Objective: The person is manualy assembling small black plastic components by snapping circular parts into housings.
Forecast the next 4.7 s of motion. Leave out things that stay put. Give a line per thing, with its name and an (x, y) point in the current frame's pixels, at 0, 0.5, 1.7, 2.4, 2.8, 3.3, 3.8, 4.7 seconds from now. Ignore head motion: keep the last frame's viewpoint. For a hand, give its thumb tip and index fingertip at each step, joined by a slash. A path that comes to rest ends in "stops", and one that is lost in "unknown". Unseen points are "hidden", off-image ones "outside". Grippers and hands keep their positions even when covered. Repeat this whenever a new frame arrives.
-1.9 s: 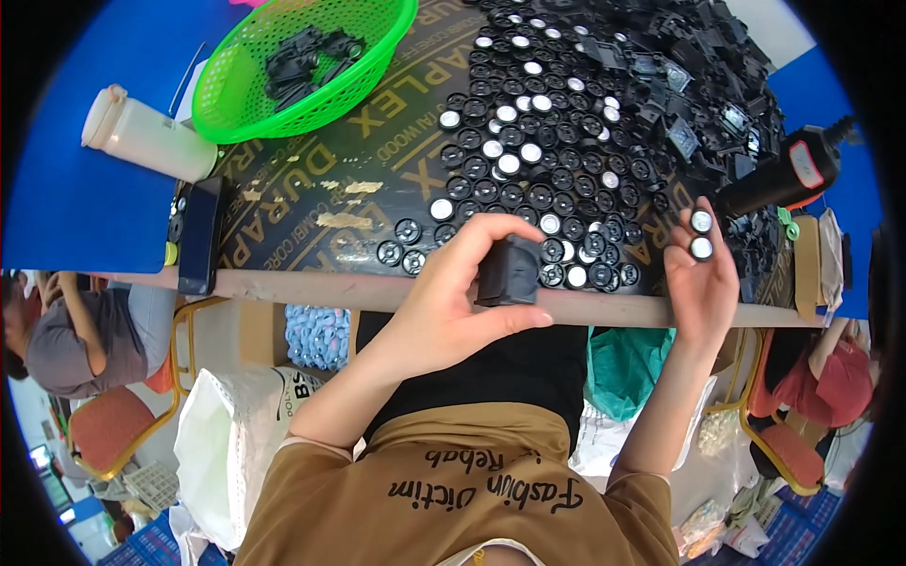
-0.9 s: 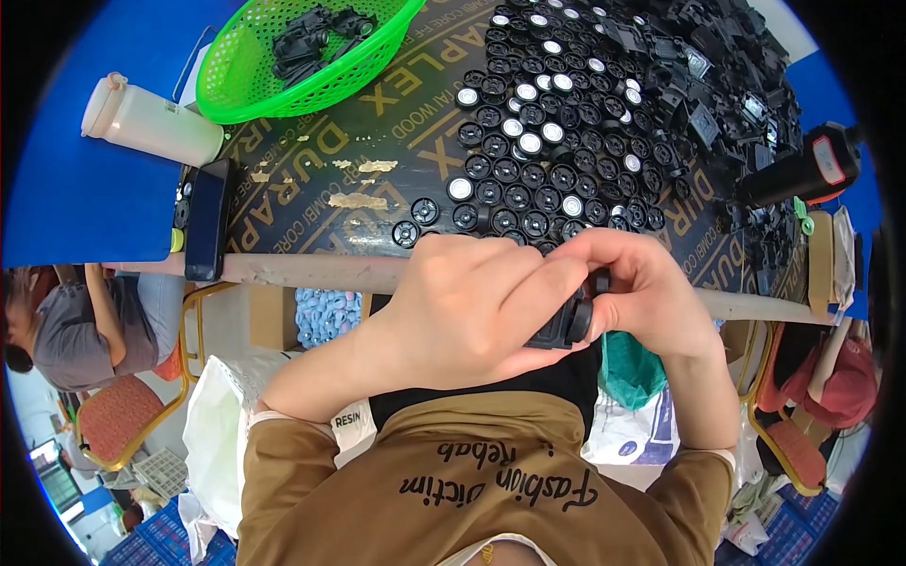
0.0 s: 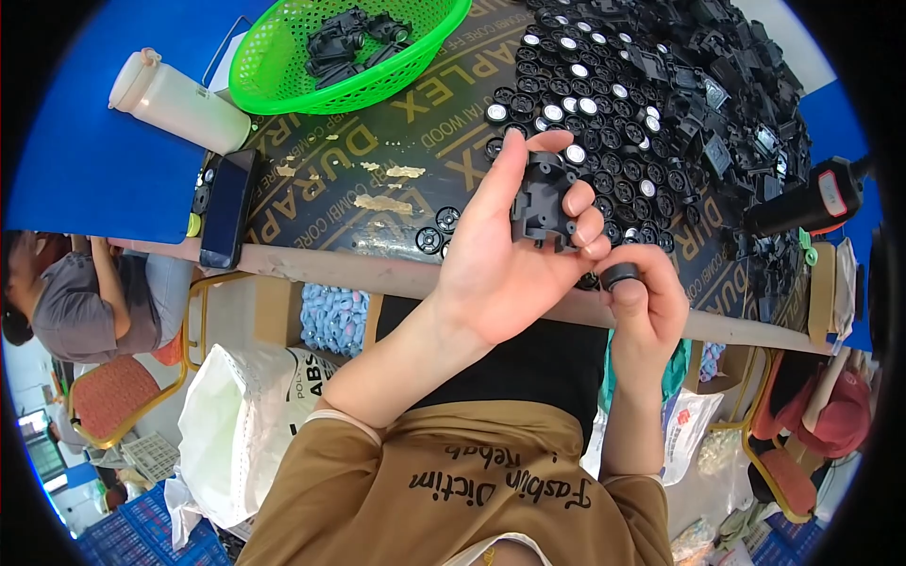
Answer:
black plastic housing: (545, 201) (569, 237) (328, 13) stops
black plastic housing: hidden hidden hidden (634, 27) (523, 160) (561, 250) (589, 305) hidden
black wheel with white cap: (545, 160) (571, 179) hidden hidden hidden hidden hidden hidden
black wheel with white cap: (620, 276) (568, 299) hidden hidden hidden hidden hidden hidden
black wheel with white cap: hidden hidden hidden (709, 241) (681, 259) (688, 289) (606, 316) (627, 336)
left hand: (508, 139)/(570, 148) (523, 151)/(587, 172) (675, 124)/(665, 108) outside (461, 85)/(548, 107) (597, 286)/(605, 218) (582, 293)/(611, 259) (602, 306)/(621, 274)
right hand: (610, 272)/(606, 269) (564, 307)/(585, 282) (688, 231)/(702, 213) (706, 242)/(712, 218) (666, 255)/(674, 239) (689, 296)/(693, 250) (600, 335)/(634, 271) (617, 338)/(664, 268)

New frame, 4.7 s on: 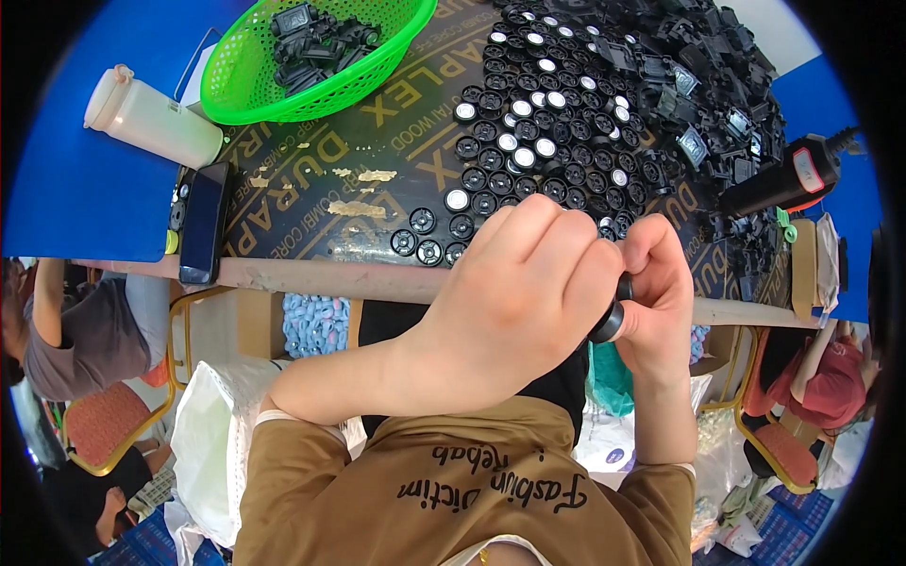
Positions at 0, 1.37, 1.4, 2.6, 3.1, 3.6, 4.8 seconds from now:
black plastic housing: hidden hidden hidden hidden (687, 172) (669, 206) (580, 310)
black wheel with white cap: (607, 323) (536, 169) (540, 173) hidden hidden hidden hidden
black wheel with white cap: (624, 287) (539, 295) (539, 297) hidden hidden hidden hidden
black wheel with white cap: hidden hidden hidden hidden hidden (635, 261) (598, 313)
left hand: (579, 295)/(596, 261) (500, 133)/(559, 166) (506, 134)/(563, 170) (500, 41)/(493, 20) (672, 167)/(685, 175) (647, 203)/(673, 194) (569, 271)/(564, 264)
right hand: (597, 325)/(639, 253) (553, 299)/(559, 281) (553, 301)/(557, 281) (675, 198)/(658, 158) (662, 214)/(659, 201) (639, 275)/(642, 254) (587, 322)/(613, 283)

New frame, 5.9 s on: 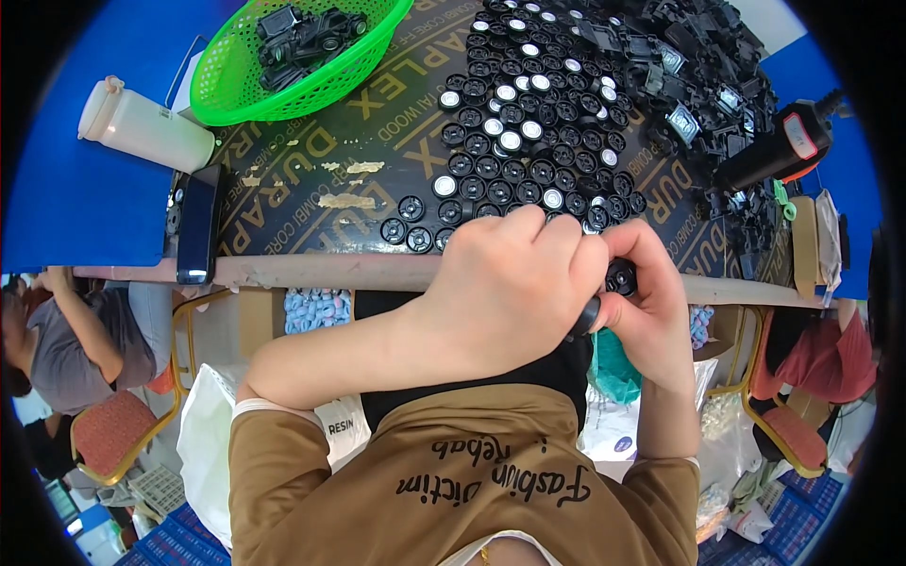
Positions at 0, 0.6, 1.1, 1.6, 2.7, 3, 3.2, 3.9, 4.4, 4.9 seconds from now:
black plastic housing: (580, 323) (516, 215) (540, 227) (535, 228) (256, 58) stops
black plastic housing: hidden hidden hidden hidden (647, 165) (662, 168) (590, 259) (476, 234) (505, 234) (474, 233)
black plastic housing: hidden hidden hidden hidden (661, 172) (677, 175) (623, 213) (599, 240) (551, 224) (515, 227)
black wheel with white cap: (590, 311) (564, 236) (537, 174) (537, 194) hidden hidden hidden hidden hidden hidden
black wheel with white cap: (619, 277) (586, 261) (535, 277) (545, 272) hidden hidden hidden hidden hidden hidden
left hand: (577, 294)/(562, 270) (510, 141)/(543, 146) (513, 138)/(549, 166) (495, 167)/(536, 182) (497, 196)/(504, 178) (544, 216)/(556, 196) (580, 178)/(625, 207) (540, 275)/(505, 226) (577, 288)/(535, 194) (538, 279)/(507, 186)
right hand: (571, 319)/(592, 255) (563, 280)/(578, 257) (533, 275)/(547, 252) (535, 263)/(549, 241) (644, 180)/(653, 142) (657, 185)/(676, 150) (579, 286)/(612, 223) (599, 256)/(614, 225) (567, 280)/(568, 247) (651, 225)/(648, 199)

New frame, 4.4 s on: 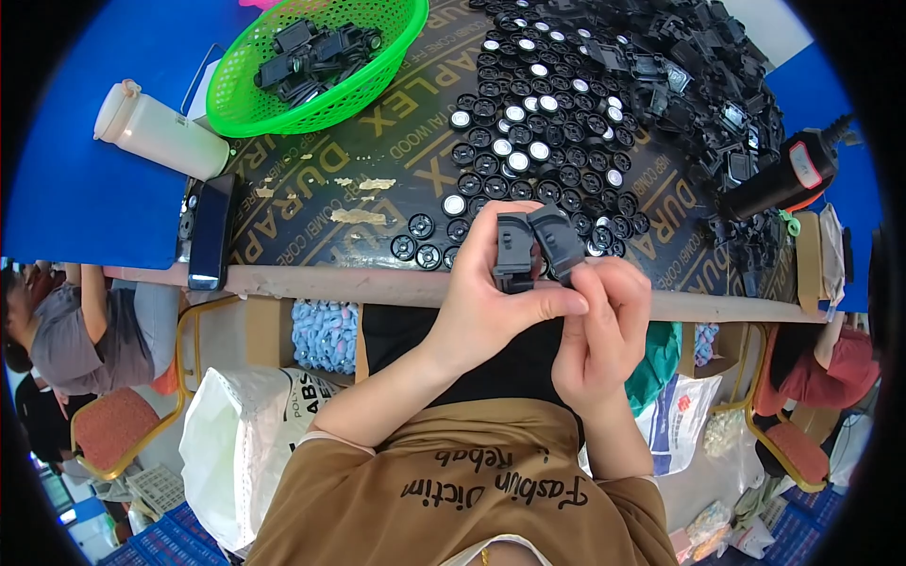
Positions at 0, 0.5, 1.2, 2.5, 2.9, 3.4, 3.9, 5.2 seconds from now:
black plastic housing: (512, 252) (482, 251) (520, 270) (553, 334) (541, 279) (530, 255) (531, 301) (496, 216)
black plastic housing: (556, 243) (521, 246) (564, 265) (586, 307) (592, 265) (662, 237) hidden hidden
black wheel with white cap: hidden hidden (623, 201) (613, 278) (633, 264) (619, 283) (600, 308) hidden
left hand: (581, 306)/(542, 214) (542, 297)/(514, 206) (569, 321)/(561, 227) (547, 306)/(592, 263) (566, 291)/(587, 217) (560, 302)/(541, 202) (561, 344)/(572, 249) (466, 163)/(518, 165)
right hand: (571, 297)/(572, 266) (655, 244)/(653, 218) (630, 209)/(631, 191) (581, 315)/(570, 276) (604, 289)/(596, 250) (684, 268)/(679, 223) (586, 336)/(598, 287) (644, 215)/(638, 188)

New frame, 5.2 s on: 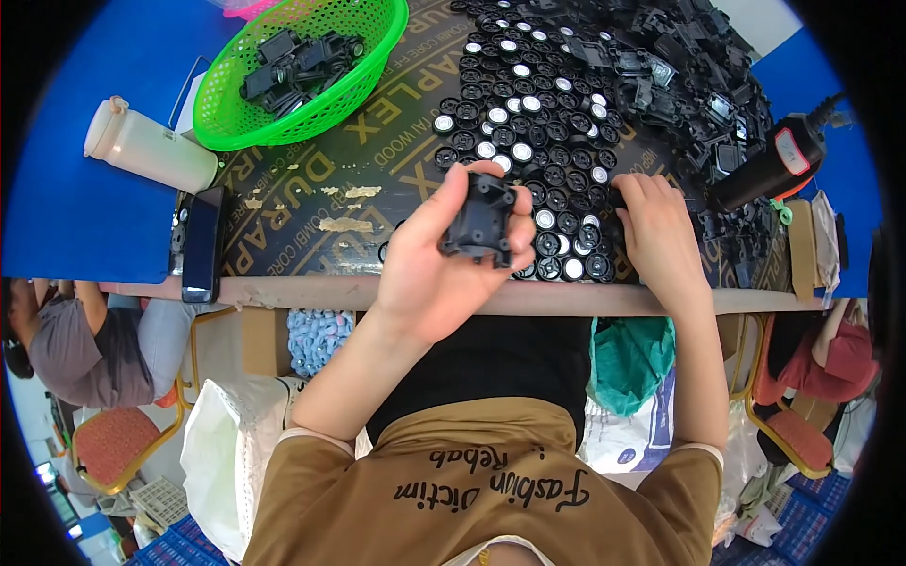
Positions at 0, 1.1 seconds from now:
black plastic housing: (480, 219) (510, 183)
left hand: (448, 167)/(500, 167) (461, 124)/(505, 141)
right hand: (632, 211)/(625, 184) (557, 246)/(564, 207)

